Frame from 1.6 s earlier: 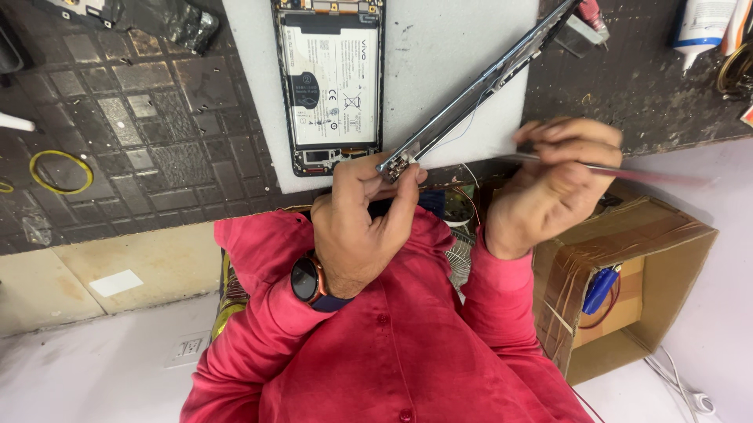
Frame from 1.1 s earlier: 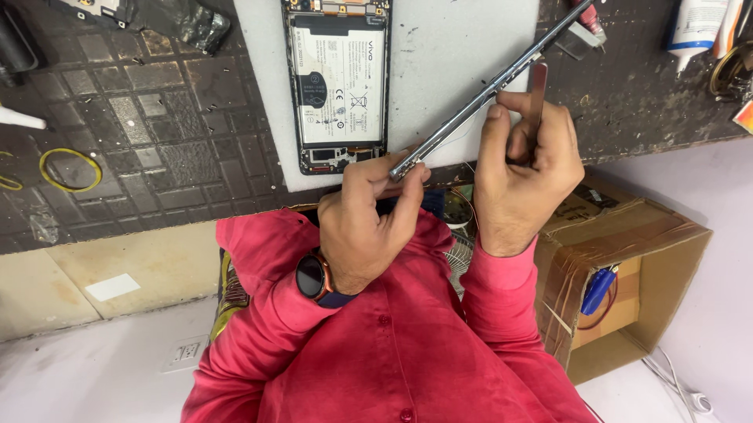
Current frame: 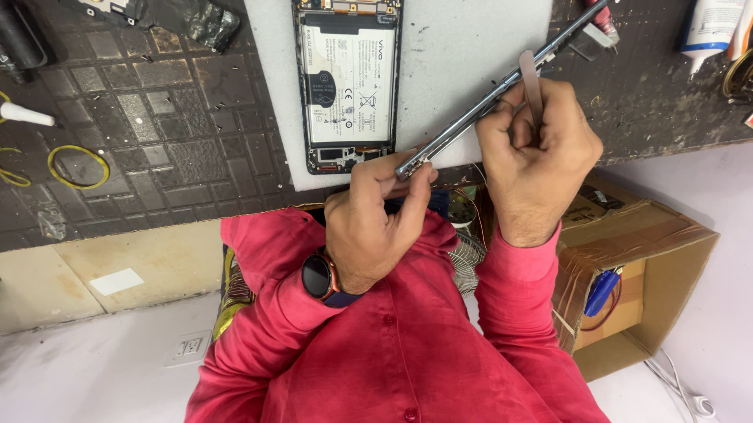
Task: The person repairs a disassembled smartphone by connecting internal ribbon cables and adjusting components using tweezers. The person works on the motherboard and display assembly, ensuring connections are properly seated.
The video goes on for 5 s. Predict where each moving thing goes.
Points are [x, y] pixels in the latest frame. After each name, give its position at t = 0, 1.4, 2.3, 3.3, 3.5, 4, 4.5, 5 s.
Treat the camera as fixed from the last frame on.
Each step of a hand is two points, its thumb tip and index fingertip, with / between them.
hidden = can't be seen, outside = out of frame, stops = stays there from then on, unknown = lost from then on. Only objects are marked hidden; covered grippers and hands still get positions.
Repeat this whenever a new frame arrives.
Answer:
phone display frame with thin wires: [501, 89] [506, 92] [495, 94] [495, 91] [500, 88] [497, 87] [541, 163] [630, 22]
opened Vivo phone with white battery: [349, 68] [349, 68] [349, 68] [349, 68] [349, 68] [349, 68] [349, 68] [323, 63]
metal tweezers: [533, 96] [514, 200] hidden hidden [648, 30] [679, 109] [703, 120] [724, 75]
left hand: [426, 172]/[403, 159] [406, 167]/[401, 131] [405, 162]/[404, 133] [408, 160]/[405, 136] [407, 160]/[405, 139] [418, 177]/[407, 132] [424, 208]/[429, 164] [392, 141]/[265, 72]
right hand: [505, 108]/[515, 103] [470, 206]/[478, 198] outside unknown

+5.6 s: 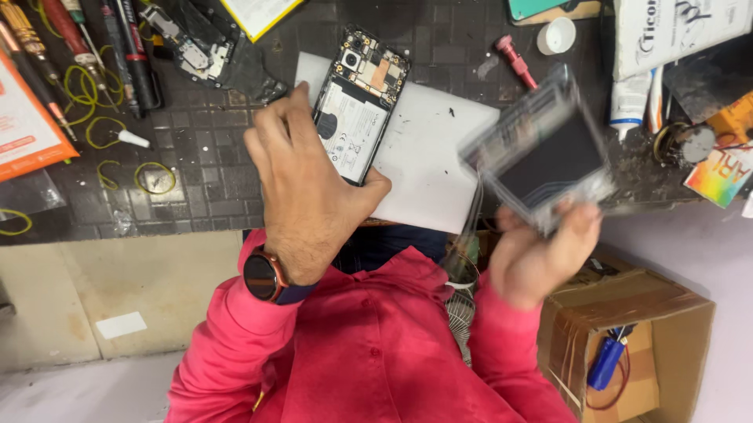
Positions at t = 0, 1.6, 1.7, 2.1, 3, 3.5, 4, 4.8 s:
phone display frame with thin wires: [541, 153] [525, 150] [520, 154] [444, 130] [434, 116] [424, 108] [427, 107] [438, 111]
opened Vivo phone with white battery: [359, 108] hidden [375, 82] [368, 78] stops
metal tweezers: hidden [607, 208] [600, 199] [538, 134] [443, 215] [440, 209] [435, 209] [429, 209]
white foam mat: [398, 147] [399, 129] stops
right hand: [587, 204]/[562, 181] [578, 196]/[570, 181] [582, 185]/[573, 170] [511, 137]/[500, 129] [404, 198]/[421, 192] [397, 188]/[412, 187] [399, 184]/[412, 186] [399, 182]/[412, 184]

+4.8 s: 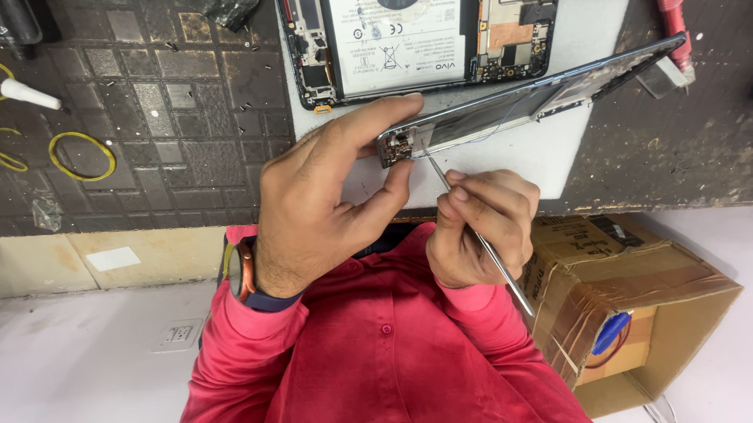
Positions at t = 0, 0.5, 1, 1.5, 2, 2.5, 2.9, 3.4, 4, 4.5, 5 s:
phone display frame with thin wires: [527, 103] [528, 109] [536, 109] [539, 113] [539, 118] [540, 116] [539, 119] [538, 122] [538, 120] [536, 111] [539, 113]
metal tweezers: [479, 234] [489, 238] [488, 232] [491, 235] [485, 236] [478, 239] [479, 243] [476, 245] [495, 237] [503, 228] [441, 202]
left hand: [405, 162]/[399, 107] [414, 159]/[406, 104] [412, 157]/[413, 120] [417, 158]/[415, 128] [416, 158]/[413, 134] [417, 157]/[415, 128] [421, 161]/[416, 130] [419, 165]/[417, 131] [421, 161]/[417, 132] [416, 155]/[415, 131] [423, 168]/[415, 135]
right hand: [439, 185]/[459, 195] [453, 195]/[472, 202] [446, 191]/[464, 199] [453, 193]/[472, 199] [448, 188]/[463, 196] [443, 195]/[460, 205] [441, 198]/[456, 205] [438, 197]/[457, 203] [467, 188]/[478, 195] [482, 183]/[496, 189] [452, 186]/[451, 165]

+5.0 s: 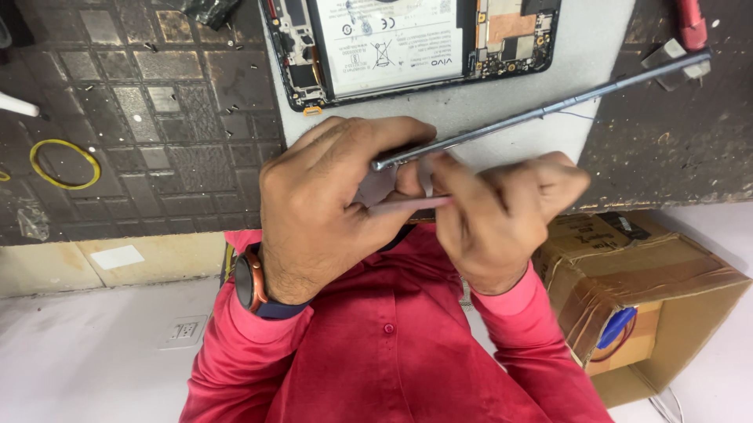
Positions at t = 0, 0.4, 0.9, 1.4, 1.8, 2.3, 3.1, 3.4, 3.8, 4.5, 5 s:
phone display frame with thin wires: [541, 112] [542, 117] [543, 116] [506, 134] [499, 170] [498, 173] [496, 162] [497, 164] [493, 158] [498, 161] [479, 173]
metal tweezers: [441, 202] [450, 194] [602, 166] [652, 138] [657, 119] stops
left hand: [421, 170]/[411, 136] [424, 176]/[416, 134] [410, 163]/[414, 138] [395, 190]/[369, 124] [421, 205]/[407, 139] [425, 206]/[387, 125] [417, 222]/[437, 198] [422, 217]/[440, 197] [423, 216]/[443, 186] [427, 222]/[446, 194] [425, 230]/[452, 209]
right hand: [452, 186]/[451, 164] [442, 177]/[445, 160] [595, 166]/[597, 156] [647, 157]/[669, 134] [454, 244]/[485, 237] [484, 204]/[488, 208] [488, 203]/[483, 200] [461, 219]/[484, 200] [461, 215]/[484, 197] [459, 204]/[476, 198] [459, 223]/[481, 218]

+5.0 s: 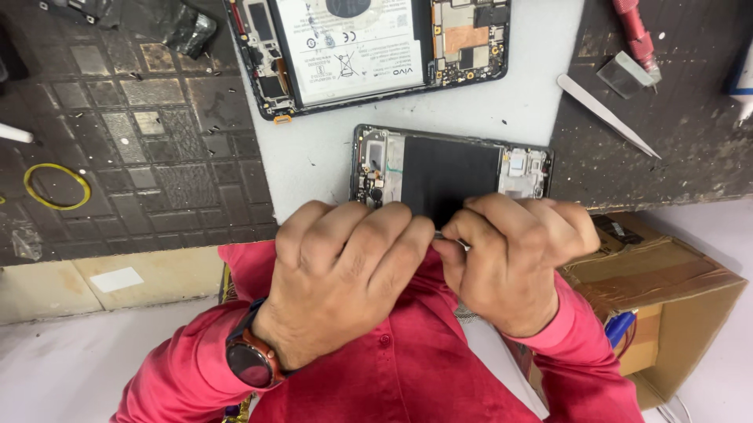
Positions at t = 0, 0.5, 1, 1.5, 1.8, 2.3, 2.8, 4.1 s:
phone display frame with thin wires: [453, 179] [485, 355] [493, 267] [431, 169] [426, 171] [427, 173] [417, 171] [431, 174]
left hand: [401, 237]/[425, 215] [414, 376]/[413, 349] [409, 263]/[428, 232] [372, 183]/[347, 124] [428, 211]/[380, 149] [405, 195]/[384, 155] [394, 185]/[377, 170] [392, 165]/[403, 145]
right hand: [438, 229]/[459, 223] [672, 338]/[636, 253] [570, 225]/[591, 190] [507, 179]/[547, 171] [499, 168]/[535, 178] [496, 162]/[540, 130] [480, 143]/[470, 124] [485, 138]/[509, 129]

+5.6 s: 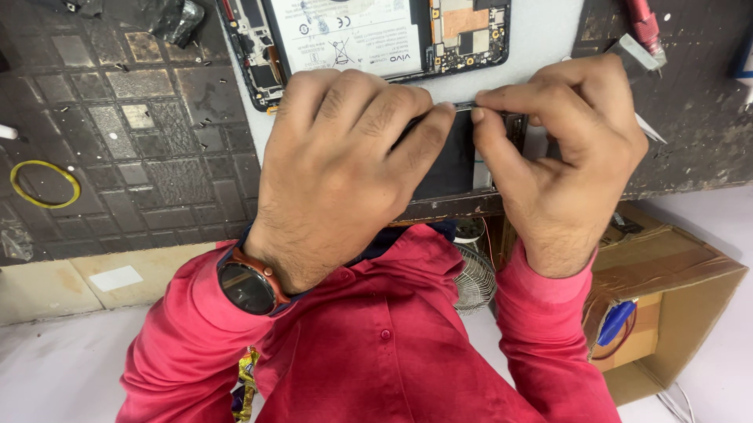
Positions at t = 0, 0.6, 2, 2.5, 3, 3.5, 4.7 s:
phone display frame with thin wires: [441, 155] [428, 157] [401, 168] [394, 168] [397, 164] [407, 161] [430, 164]
left hand: [424, 136]/[438, 106] [384, 148]/[392, 105] [366, 159]/[380, 118] [364, 141]/[361, 122] [358, 135]/[365, 119] [375, 117]/[363, 112] [379, 130]/[379, 106]
right hand: [488, 122]/[494, 108] [475, 114]/[487, 106] [416, 114]/[454, 111] [399, 111]/[453, 126] [408, 106]/[439, 111] [444, 115]/[439, 107] [472, 121]/[467, 117]

